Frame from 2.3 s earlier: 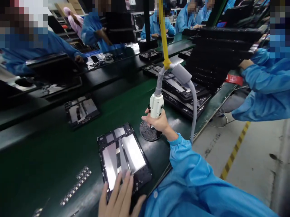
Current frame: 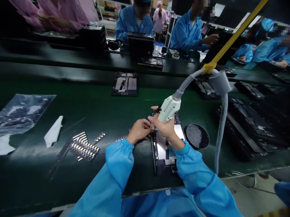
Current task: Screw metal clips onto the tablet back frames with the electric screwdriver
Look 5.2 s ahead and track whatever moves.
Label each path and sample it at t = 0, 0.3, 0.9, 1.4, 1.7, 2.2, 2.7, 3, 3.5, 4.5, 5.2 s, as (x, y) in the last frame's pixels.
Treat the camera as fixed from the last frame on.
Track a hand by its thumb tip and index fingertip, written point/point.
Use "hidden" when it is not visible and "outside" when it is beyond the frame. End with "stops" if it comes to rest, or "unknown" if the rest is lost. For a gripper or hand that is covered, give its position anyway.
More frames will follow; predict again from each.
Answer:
white electric screwdriver: (169, 110) (167, 113) (231, 115) (214, 115) (208, 116) (224, 115) (174, 105) (174, 105) (168, 109) (181, 120) (190, 118)
black and silver tablet back frame: (169, 145) (169, 145) (169, 145) (169, 145) (169, 145) (169, 145) (169, 145) (169, 145) (169, 145) (149, 81) (163, 79)
black and silver tablet back frame: (206, 89) (206, 89) (206, 89) (206, 89) (206, 89) (206, 89) (206, 89) (206, 89) (206, 89) (206, 89) (174, 81)
strip of metal clips: (121, 139) (125, 138) (136, 134) (140, 133) (145, 131) (128, 136) stops
left hand: (154, 130)/(152, 129) (145, 124)/(144, 124) (144, 132)/(135, 131) (144, 134)/(143, 135) (152, 138)/(152, 136) (148, 136)/(147, 136) (150, 137)/(151, 138) (152, 136)/(151, 138) (144, 130)/(148, 128) (137, 95)/(138, 94) (164, 93)/(169, 86)
right hand: (148, 117)/(151, 109) (146, 119)/(151, 115) (199, 115)/(203, 114) (197, 116)/(199, 112) (194, 117)/(195, 114) (197, 116)/(201, 110) (154, 112)/(156, 105) (153, 112)/(156, 103) (150, 115)/(153, 112) (170, 128)/(171, 114) unknown

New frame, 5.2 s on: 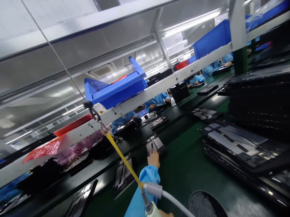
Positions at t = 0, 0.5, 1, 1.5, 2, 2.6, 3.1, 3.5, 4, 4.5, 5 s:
white electric screwdriver: (172, 201) (177, 195) (201, 170) (200, 171) (195, 173) (187, 199) (145, 207) (144, 208) (147, 211) (208, 173) (200, 172)
black and silver tablet back frame: (155, 145) (155, 181) outside outside outside stops
left hand: (155, 162)/(157, 150) (145, 214)/(151, 193) outside outside outside outside outside outside outside outside outside

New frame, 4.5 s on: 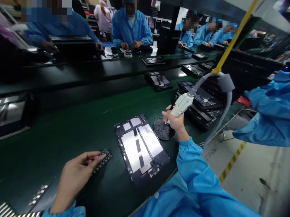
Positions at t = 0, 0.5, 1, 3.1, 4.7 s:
white electric screwdriver: (182, 105) (173, 105) (179, 102) (147, 117) (132, 130)
black and silver tablet back frame: (141, 149) (141, 149) (141, 149) (134, 140) (58, 106)
black and silver tablet back frame: (158, 80) (158, 80) (158, 80) (158, 80) (132, 83)
strip of metal clips: (101, 162) (103, 158) (87, 168) stops
left hand: (105, 154)/(99, 154) (111, 154)/(110, 152) (122, 155)/(125, 152) (139, 164)/(141, 154) (114, 102)/(119, 96)
right hand: (163, 112)/(168, 109) (159, 112)/(162, 109) (149, 114)/(153, 104) (124, 127)/(128, 117) (127, 140)/(125, 131)

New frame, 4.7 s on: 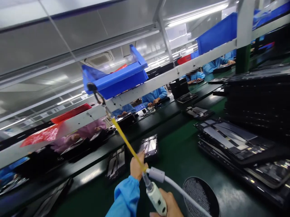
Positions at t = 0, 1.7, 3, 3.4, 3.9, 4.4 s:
white electric screwdriver: (157, 200) (195, 181) (190, 158) (189, 158) (187, 159) (188, 156)
black and silver tablet back frame: (149, 146) outside outside stops
left hand: (142, 162)/(146, 154) outside outside unknown
right hand: outside/(151, 201) (174, 197)/(173, 168) (177, 170)/(180, 164) unknown

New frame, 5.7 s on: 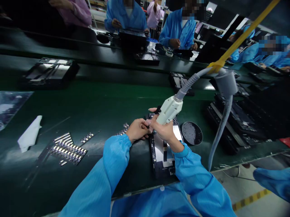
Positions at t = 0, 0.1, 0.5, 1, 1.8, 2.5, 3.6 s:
white electric screwdriver: (169, 111) (170, 110) (167, 111) (166, 115) (217, 112) (209, 110) (173, 109)
strip of metal clips: (123, 130) (123, 130) (123, 130) (123, 130) (132, 134) (137, 133) (115, 137)
left hand: (152, 132)/(148, 127) (152, 132)/(148, 127) (152, 133)/(149, 127) (120, 124)/(118, 123) (144, 131)/(131, 128) (149, 131)/(146, 129) (138, 128)/(138, 129)
right hand: (145, 121)/(150, 110) (145, 121)/(150, 110) (145, 122)/(149, 114) (144, 123)/(148, 120) (197, 112)/(200, 112) (193, 110)/(196, 108) (153, 118)/(155, 114)

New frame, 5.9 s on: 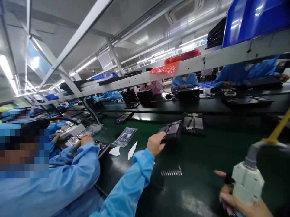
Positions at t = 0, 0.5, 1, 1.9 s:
white electric screwdriver: (247, 187) (238, 182) (231, 184) outside
black and silver tablet back frame: (171, 131) (165, 118) stops
black and silver tablet back frame: (193, 124) (193, 124) (196, 117) outside
left hand: (162, 142)/(167, 135) (175, 130)/(174, 125) (184, 129)/(182, 125) outside
right hand: (219, 186)/(218, 171) (215, 182)/(213, 173) (213, 186)/(210, 175) outside

